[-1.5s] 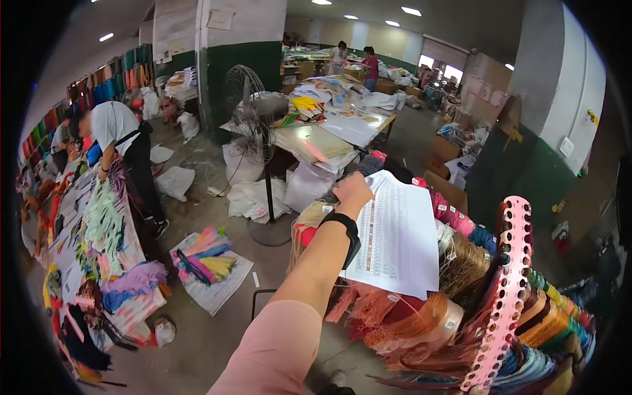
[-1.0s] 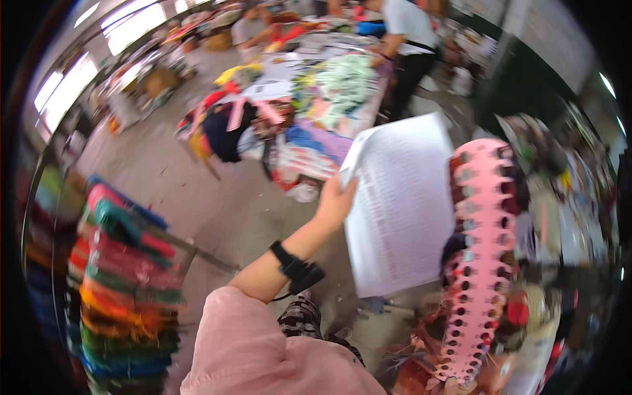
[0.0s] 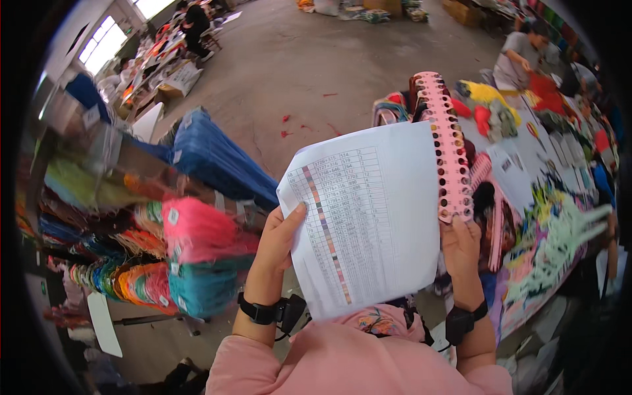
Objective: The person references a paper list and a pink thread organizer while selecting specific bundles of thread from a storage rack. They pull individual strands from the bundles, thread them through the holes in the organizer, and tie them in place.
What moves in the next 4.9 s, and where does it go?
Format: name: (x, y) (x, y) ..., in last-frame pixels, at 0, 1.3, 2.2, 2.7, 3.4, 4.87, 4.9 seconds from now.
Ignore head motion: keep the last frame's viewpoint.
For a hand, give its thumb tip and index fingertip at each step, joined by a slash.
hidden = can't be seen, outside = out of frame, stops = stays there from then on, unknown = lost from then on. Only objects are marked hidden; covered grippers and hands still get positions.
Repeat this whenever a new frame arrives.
printed paper list: (361, 217) (224, 57) (142, 119) (140, 151) (133, 154) stops
pink thread organizer: (446, 146) (222, 24) (152, 66) (87, 114) (113, 174) stops
left hand: (302, 208)/(312, 200) (207, 63)/(207, 63) (137, 120)/(136, 123) (134, 158)/(136, 165) (138, 152)/(140, 157) (136, 150)/(134, 157) (136, 150)/(133, 157)
right hand: (458, 219)/(450, 212) (249, 24)/(246, 27) (169, 56)/(168, 59) (100, 105)/(99, 108) (116, 154)/(118, 155) (120, 151)/(118, 155) (120, 151)/(118, 155)

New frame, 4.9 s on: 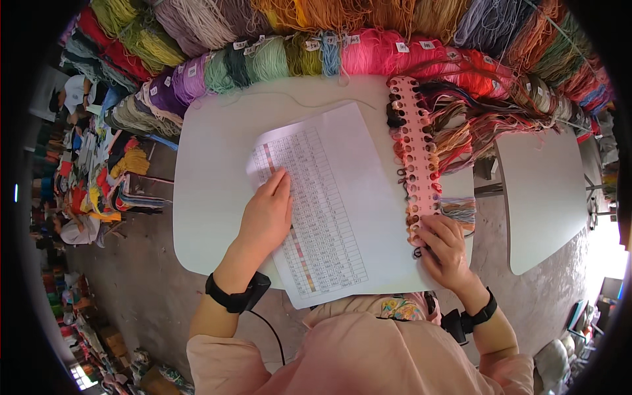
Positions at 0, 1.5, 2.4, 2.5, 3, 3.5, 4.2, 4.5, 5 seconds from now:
left hand: (288, 198)/(286, 175) (281, 199)/(283, 172) (286, 203)/(286, 175) (285, 202)/(287, 173) (290, 204)/(291, 177) (288, 205)/(295, 176) (295, 200)/(292, 175) (280, 190)/(282, 174) (553, 157)/(544, 144)
right hand: (429, 249)/(425, 231) (429, 246)/(428, 233) (431, 251)/(423, 232) (432, 250)/(423, 231) (432, 251)/(424, 232) (430, 250)/(422, 232) (420, 250)/(413, 228) (489, 277)/(494, 263) (571, 236)/(570, 231)

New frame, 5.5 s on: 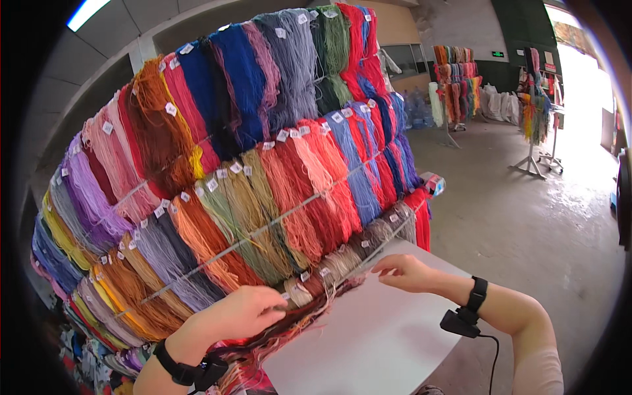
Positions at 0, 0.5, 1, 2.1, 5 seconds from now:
left hand: (280, 314)/(283, 305) (277, 220)/(274, 219) (285, 215)/(282, 216) (259, 179)/(260, 179) outside
right hand: (382, 279)/(375, 270) (279, 183)/(276, 181) (274, 181)/(274, 178) (269, 194)/(269, 191) unknown

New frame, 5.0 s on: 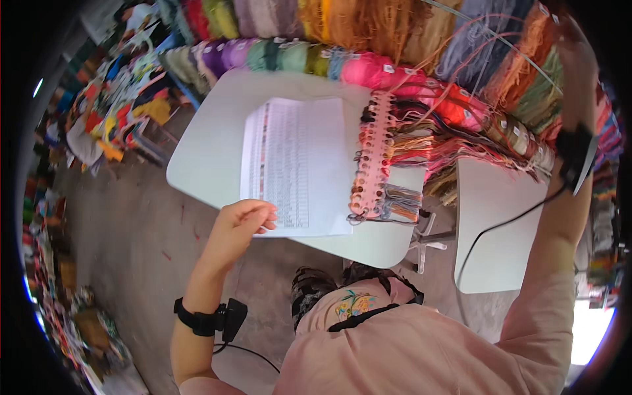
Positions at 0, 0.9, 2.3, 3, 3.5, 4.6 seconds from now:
pink thread organizer: (373, 156) (368, 145) (370, 142) (366, 145) (368, 148) (378, 142)
salmon thread strand: hidden (394, 167) (397, 173) (270, 197) (298, 202) (298, 202)
left hand: (266, 209)/(273, 207) (342, 207)/(348, 210) (354, 205)/(362, 206) (190, 185)/(193, 170) (270, 169)/(277, 147) (268, 160)/(272, 140)

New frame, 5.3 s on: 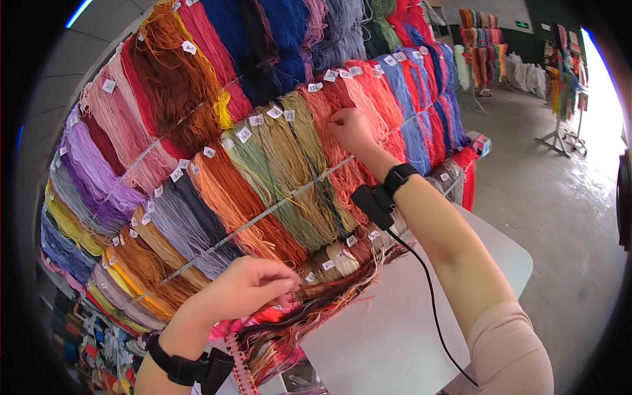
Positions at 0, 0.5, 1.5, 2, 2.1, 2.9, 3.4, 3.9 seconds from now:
left hand: (287, 286)/(292, 287) (319, 188)/(325, 192) (312, 153)/(312, 147) (316, 126)/(318, 129) (318, 125)/(319, 128) (303, 127)/(298, 130) (322, 126)/(325, 131) (314, 125)/(319, 129)
right hand: (330, 128)/(330, 127) (345, 120)/(341, 123) (333, 132)/(330, 133) (336, 127)/(331, 130) (333, 131)/(329, 134) (335, 132)/(331, 134) (332, 136)/(328, 141) (329, 133)/(322, 138)

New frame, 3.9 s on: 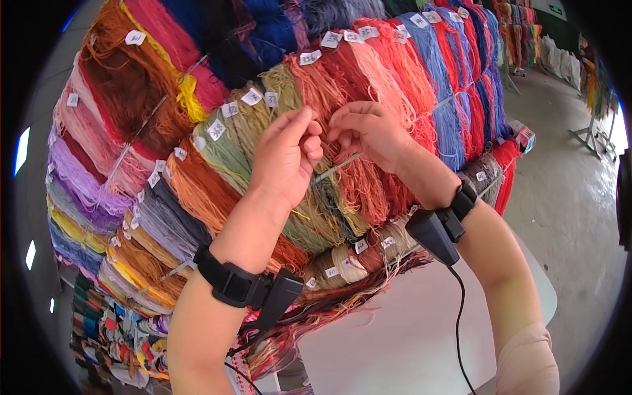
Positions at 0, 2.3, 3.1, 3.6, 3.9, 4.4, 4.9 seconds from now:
salmon thread strand: (324, 138) hidden (263, 381) stops
left hand: (308, 110)/(317, 115) outside outside stops

